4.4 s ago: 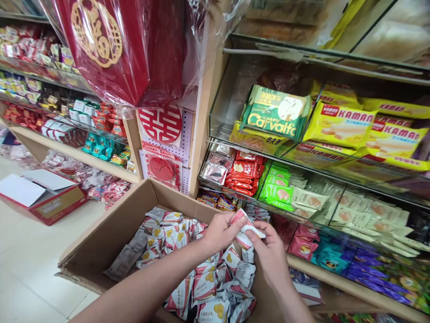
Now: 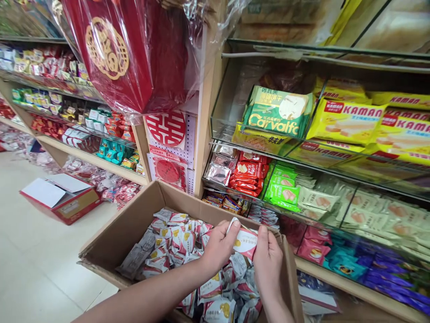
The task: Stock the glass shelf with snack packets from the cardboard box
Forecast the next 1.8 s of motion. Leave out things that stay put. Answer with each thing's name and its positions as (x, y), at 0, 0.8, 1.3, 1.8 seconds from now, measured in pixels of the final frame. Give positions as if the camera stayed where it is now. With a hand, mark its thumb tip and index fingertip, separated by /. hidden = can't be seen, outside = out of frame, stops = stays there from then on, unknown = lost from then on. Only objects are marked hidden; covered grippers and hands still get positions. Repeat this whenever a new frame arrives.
white and pink snack packet: (245, 240) (261, 243) (267, 249) (311, 252)
left hand: (240, 222)/(238, 239) (264, 240)/(265, 232) (262, 219)/(262, 233) (246, 224)/(241, 219)
right hand: (261, 230)/(252, 235) (252, 246)/(253, 244) (277, 254)/(279, 243) (313, 256)/(320, 257)

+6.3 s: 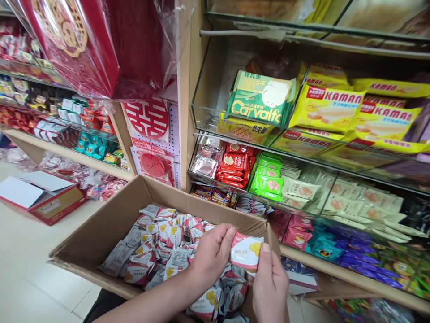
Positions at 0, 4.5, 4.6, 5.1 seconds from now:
left hand: (235, 229)/(240, 237) (218, 227)/(222, 203) (218, 229)/(222, 204) (215, 236)/(221, 207)

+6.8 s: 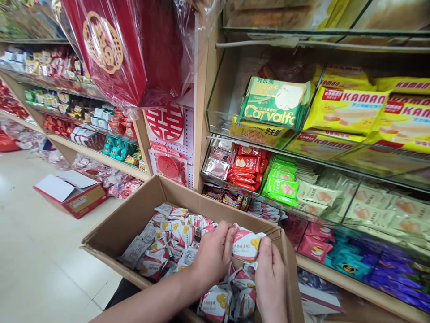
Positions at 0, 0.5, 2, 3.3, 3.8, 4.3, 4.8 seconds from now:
white and pink snack packet: (247, 244) (249, 248) (326, 255) hidden hidden hidden hidden
left hand: (233, 231)/(234, 242) (237, 225)/(235, 241) (222, 212)/(224, 199) (224, 229)/(224, 199) (223, 229)/(224, 199) stops
right hand: (264, 238)/(252, 242) (270, 246)/(258, 241) (325, 260)/(331, 258) (280, 215)/(282, 214) unknown

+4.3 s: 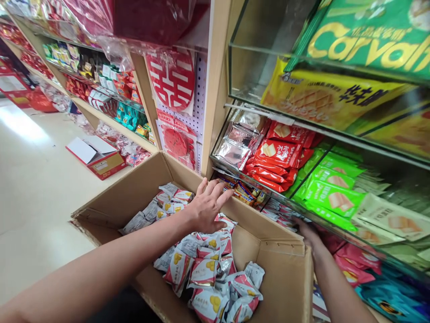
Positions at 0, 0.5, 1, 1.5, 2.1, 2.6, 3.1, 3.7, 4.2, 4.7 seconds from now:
white and pink snack packet: hidden hidden hidden hidden (258, 248) (259, 270) (356, 274) hidden hidden hidden
left hand: (226, 226)/(232, 192) (225, 226)/(232, 192) (216, 225)/(233, 195) (224, 238)/(228, 240) (248, 233)/(251, 231) (255, 235)/(242, 250) (235, 204)/(235, 193) (228, 216)/(226, 196) (223, 214)/(229, 192) (222, 215)/(228, 193)
right hand: (290, 214)/(286, 216) (289, 210)/(277, 218) (302, 225)/(296, 227) (310, 298)/(307, 282) (285, 256)/(281, 241) (288, 272)/(269, 253) (375, 294)/(371, 281) (297, 225)/(301, 228) (293, 226)/(296, 230) unknown

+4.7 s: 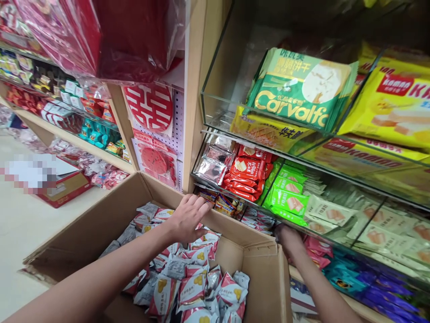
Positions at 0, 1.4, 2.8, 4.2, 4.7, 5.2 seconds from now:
white and pink snack packet: hidden (220, 263) (286, 235) hidden hidden hidden
left hand: (208, 231)/(212, 208) (217, 241)/(209, 262) (217, 220)/(211, 213) (214, 228)/(210, 213) (211, 232)/(211, 217) (217, 232)/(208, 248)

